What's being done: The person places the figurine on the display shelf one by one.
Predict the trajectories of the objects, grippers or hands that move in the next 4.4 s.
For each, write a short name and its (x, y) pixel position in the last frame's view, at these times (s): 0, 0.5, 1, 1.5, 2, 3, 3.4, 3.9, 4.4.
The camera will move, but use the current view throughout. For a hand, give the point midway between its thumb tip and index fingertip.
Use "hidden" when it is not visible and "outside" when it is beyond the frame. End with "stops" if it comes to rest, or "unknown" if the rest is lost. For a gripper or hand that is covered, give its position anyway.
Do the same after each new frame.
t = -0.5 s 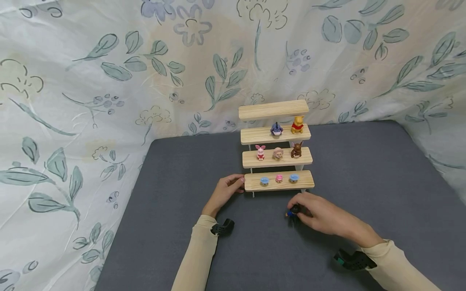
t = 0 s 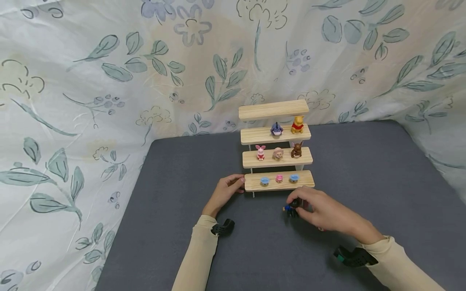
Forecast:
black and blue person figurine: (292, 208) (292, 198) (293, 186) (290, 181) (286, 176) (274, 158) (271, 145) (268, 132) (267, 123)
right hand: (293, 207) (291, 199) (292, 186) (289, 181) (286, 175) (275, 155) (272, 143) (269, 126) (268, 116)

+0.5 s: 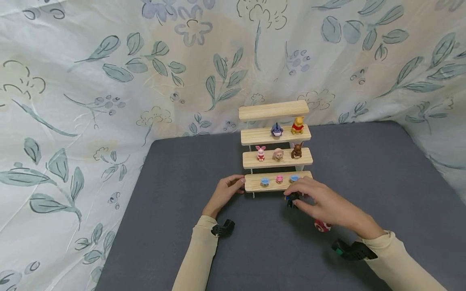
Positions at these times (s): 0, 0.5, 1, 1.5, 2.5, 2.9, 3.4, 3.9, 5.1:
black and blue person figurine: (293, 199) (293, 186) (290, 181) (287, 177) (275, 159) (271, 146) (268, 133) (267, 124) (262, 111)
right hand: (291, 200) (292, 187) (290, 181) (286, 176) (275, 155) (272, 143) (269, 126) (268, 116) (262, 105)

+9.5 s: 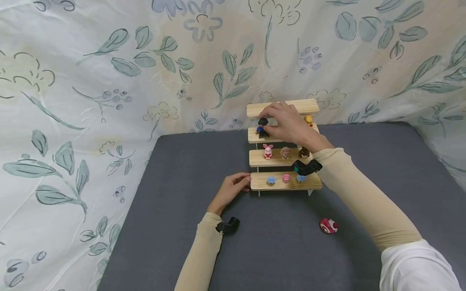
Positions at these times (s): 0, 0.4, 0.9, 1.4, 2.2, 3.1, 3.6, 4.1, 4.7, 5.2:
right hand: (263, 123) (265, 122) (272, 118) (288, 129) (310, 157) (320, 177) (324, 190) (326, 204) (328, 217) (329, 225)

